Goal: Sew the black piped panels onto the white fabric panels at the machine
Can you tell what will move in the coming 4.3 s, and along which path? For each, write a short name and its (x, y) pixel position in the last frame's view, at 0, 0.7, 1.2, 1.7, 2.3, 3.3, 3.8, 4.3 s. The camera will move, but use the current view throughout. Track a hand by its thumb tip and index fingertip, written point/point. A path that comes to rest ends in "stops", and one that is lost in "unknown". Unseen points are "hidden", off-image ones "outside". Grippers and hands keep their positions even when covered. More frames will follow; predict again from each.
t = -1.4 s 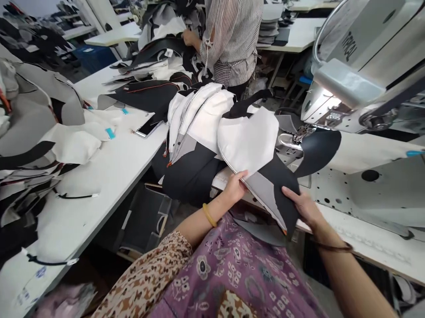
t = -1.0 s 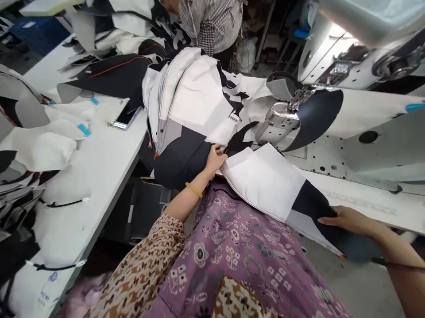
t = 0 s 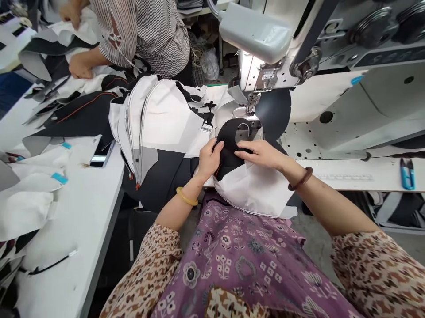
white and black fabric panel with orange piping: (252, 179) (254, 159) (255, 156) (273, 149) (275, 149) (278, 142) (305, 134) (288, 139)
left hand: (225, 140)/(221, 150) (238, 110)/(232, 103) (237, 122)/(245, 121) (246, 127)/(252, 120) (244, 130)/(250, 126) (246, 126)/(251, 119) (247, 126)/(255, 116) (256, 126)/(249, 126)
right hand: (235, 154)/(242, 155) (247, 119)/(252, 129) (263, 114)/(265, 127) (263, 102)/(265, 108) (262, 103)/(263, 107) (253, 133)/(261, 126) (279, 139)/(271, 142) (283, 134)/(275, 134)

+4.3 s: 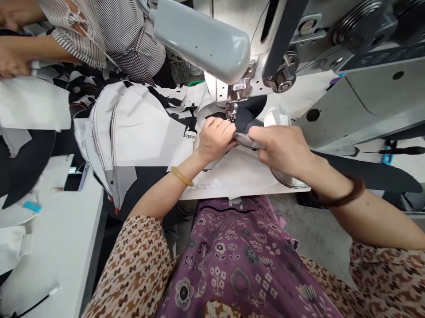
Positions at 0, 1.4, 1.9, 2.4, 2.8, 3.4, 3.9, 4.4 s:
white and black fabric panel with orange piping: (272, 150) (274, 154) (269, 152) (271, 147) (269, 143) (269, 139) (273, 141) (268, 138)
left hand: (237, 136)/(231, 135) (230, 140)/(233, 135) (231, 137)/(232, 135) (234, 133)/(234, 135) (231, 139)/(235, 138) (238, 137)/(231, 132) (232, 136)/(238, 136) (229, 131)/(234, 130)

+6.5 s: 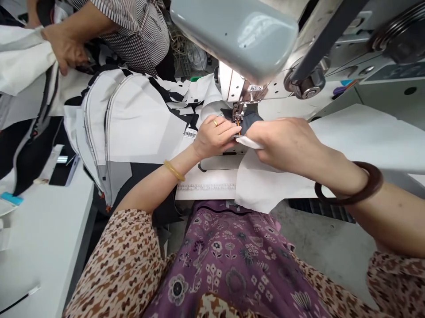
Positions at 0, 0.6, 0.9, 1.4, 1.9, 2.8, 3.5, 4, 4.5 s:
white and black fabric panel with orange piping: (309, 150) (310, 154) (311, 153) (276, 166) (291, 159) (305, 148) (282, 159) (306, 156) (304, 153)
left hand: (240, 138)/(238, 130) (236, 139)/(240, 137) (232, 130)/(238, 128) (240, 139)/(237, 137) (242, 132)/(234, 138) (236, 135)/(241, 132) (238, 128)/(232, 130) (238, 138)/(238, 141) (230, 131)/(238, 130)
right hand: (266, 143)/(258, 145) (259, 147)/(258, 157) (257, 147)/(257, 151) (271, 168)/(259, 161) (274, 154)/(275, 150) (275, 156)/(264, 158) (274, 131)/(270, 130) (250, 157)/(249, 166) (251, 147)/(249, 155)

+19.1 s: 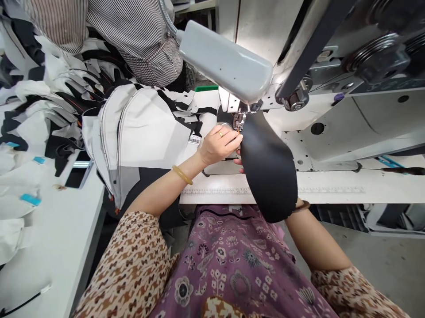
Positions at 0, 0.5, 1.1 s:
white and black fabric panel with orange piping: (267, 163) (263, 159) (262, 155)
right hand: (274, 152)/(249, 149) (270, 147)/(269, 145) (269, 143)/(269, 142)

